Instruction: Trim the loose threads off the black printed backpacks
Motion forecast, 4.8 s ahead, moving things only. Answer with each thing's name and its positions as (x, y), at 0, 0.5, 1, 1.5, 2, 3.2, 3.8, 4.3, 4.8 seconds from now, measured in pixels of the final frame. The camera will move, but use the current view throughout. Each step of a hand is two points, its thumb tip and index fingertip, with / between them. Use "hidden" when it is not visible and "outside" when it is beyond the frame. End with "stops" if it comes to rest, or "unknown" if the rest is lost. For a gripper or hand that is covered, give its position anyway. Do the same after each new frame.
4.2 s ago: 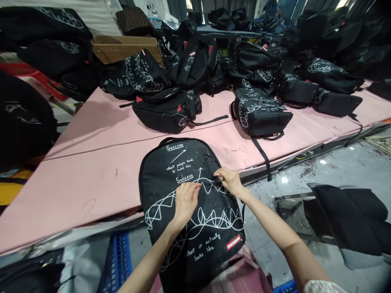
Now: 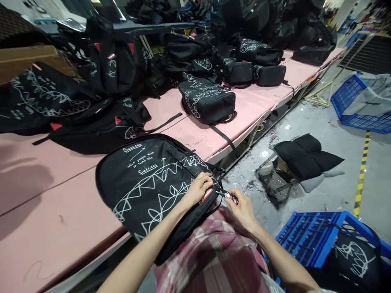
small black thread snips: (227, 196) (224, 197) (228, 200) (229, 193) (236, 194) (221, 210) (231, 213) (232, 196) (225, 189)
left hand: (212, 181)/(212, 187) (213, 180)/(212, 187) (215, 184)/(211, 188) (215, 181)/(212, 186) (215, 182)/(216, 181) (207, 198)/(206, 202) (209, 170)/(210, 169) (216, 180)/(216, 180) (216, 178)/(214, 181)
right hand: (227, 198)/(226, 193) (224, 196)/(221, 194) (224, 202)/(224, 199) (224, 194)/(225, 198) (224, 199)/(225, 204) (217, 210)/(216, 209) (229, 214)/(229, 213) (227, 195)/(228, 193) (223, 190)/(224, 188)

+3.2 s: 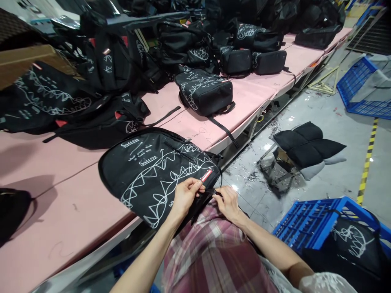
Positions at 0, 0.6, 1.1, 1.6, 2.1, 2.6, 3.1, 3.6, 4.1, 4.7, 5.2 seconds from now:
black backpack with white print: (160, 175) (158, 177) (158, 174) (158, 175) (157, 174) (157, 178) (153, 187) stops
small black thread snips: (218, 194) (229, 198) (229, 182) (222, 176) (221, 175) (218, 169) (216, 186) (214, 187) (214, 187) (208, 193) (202, 197)
left hand: (203, 182)/(202, 187) (205, 157)/(206, 157) (213, 167)/(213, 168) (213, 165)/(211, 169) (212, 162)/(212, 166) (213, 216)/(217, 217) (184, 212)/(187, 218) (186, 210)/(191, 215) stops
right hand: (214, 194)/(214, 194) (227, 199)/(227, 198) (224, 181)/(225, 179) (219, 176)/(221, 175) (217, 174)/(218, 175) (216, 173)/(217, 171) (214, 190)/(213, 189) (212, 189)/(211, 191) (211, 190)/(210, 191) (204, 195)/(204, 195) (197, 200)/(199, 200)

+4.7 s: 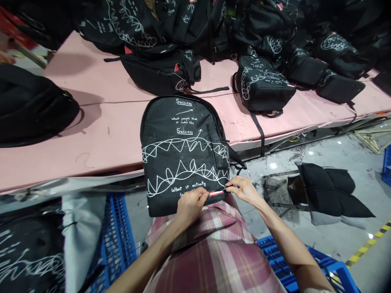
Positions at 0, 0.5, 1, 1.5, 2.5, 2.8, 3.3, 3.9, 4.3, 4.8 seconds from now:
small black thread snips: (230, 188) (223, 189) (236, 190) (233, 191) (231, 192) (232, 193) (225, 194) (222, 200) (212, 213) (238, 189)
left hand: (205, 192)/(206, 199) (204, 193)/(205, 198) (206, 193)/(204, 199) (207, 193)/(205, 201) (206, 194)/(205, 201) (206, 194)/(205, 200) (206, 194)/(205, 200) (206, 196)/(205, 203) (205, 196)/(205, 202) (145, 216)/(146, 205)
right hand: (226, 188)/(224, 188) (218, 190)/(218, 190) (234, 192)/(233, 190) (232, 193)/(231, 191) (230, 194)/(228, 191) (232, 196)/(229, 192) (226, 198)/(223, 194) (225, 202)/(224, 201) (214, 212)/(212, 218) (233, 198)/(233, 197)

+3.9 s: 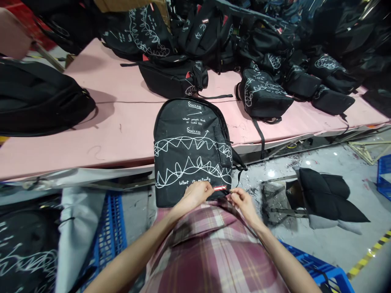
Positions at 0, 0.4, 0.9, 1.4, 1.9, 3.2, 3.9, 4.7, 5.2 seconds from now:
black backpack with white print: (193, 154) (192, 153) (192, 152) (192, 154) (195, 153) (197, 144) (196, 151) (195, 155) (195, 154)
small black thread snips: (227, 193) (217, 205) (242, 183) (224, 156) (237, 162) (228, 130) (237, 163) (236, 165) (225, 141)
left hand: (212, 189)/(210, 195) (211, 189)/(210, 195) (157, 202)/(157, 194) (156, 176)/(153, 176) (211, 140)/(213, 142) (216, 103)/(203, 105) (213, 103)/(210, 104) (230, 191)/(237, 185) (228, 192)/(235, 188)
right hand: (230, 195)/(228, 194) (219, 202)/(217, 210) (238, 190)/(237, 191) (225, 161)/(222, 158) (230, 161)/(229, 166) (218, 131)/(227, 134) (230, 166)/(228, 157) (237, 164)/(232, 161) (225, 137)/(221, 138)

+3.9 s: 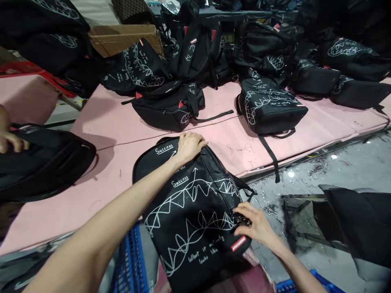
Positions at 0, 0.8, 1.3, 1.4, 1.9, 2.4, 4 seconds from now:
black backpack with white print: (191, 210) (190, 212) (190, 212) (190, 212) (189, 210) (188, 204) (188, 195)
small black thread snips: (243, 220) (243, 218) (225, 186) (216, 167) (215, 170) (250, 206) (266, 199)
left hand: (206, 140)/(203, 140) (239, 260)/(247, 251) (236, 260)/(245, 252) (236, 261)/(245, 254) (236, 258)/(245, 252) (152, 245)/(154, 232) (106, 236)/(132, 239)
right hand: (234, 225)/(231, 211) (244, 216)/(237, 213) (225, 182)/(221, 183) (216, 167)/(213, 167) (215, 171)/(209, 169) (247, 204)/(243, 201) (253, 197)/(257, 200)

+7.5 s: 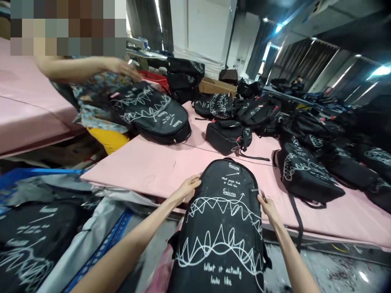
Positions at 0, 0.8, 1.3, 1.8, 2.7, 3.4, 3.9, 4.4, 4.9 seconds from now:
black backpack with white print: (222, 228) (230, 238) (235, 241) (229, 250) (226, 237) (222, 244) (224, 244) (221, 242) (222, 239)
small black thread snips: (262, 195) (282, 187) (284, 195) (284, 262) hidden (233, 208) (235, 208) (256, 207) (280, 204)
left hand: (205, 184)/(205, 184) (210, 177)/(208, 177) (212, 187)/(210, 183) (192, 273)/(194, 276) (220, 225)/(227, 225) (206, 223)/(209, 219) (209, 224)/(210, 223) (209, 224)/(209, 225) (213, 220)/(213, 222)
right hand: (259, 200)/(261, 206) (271, 187)/(269, 186) (272, 199)/(271, 197) (269, 266)/(267, 268) (231, 199)/(227, 196) (231, 209)/(230, 210) (232, 209)/(232, 210) (235, 196)/(233, 194) (272, 201)/(267, 200)

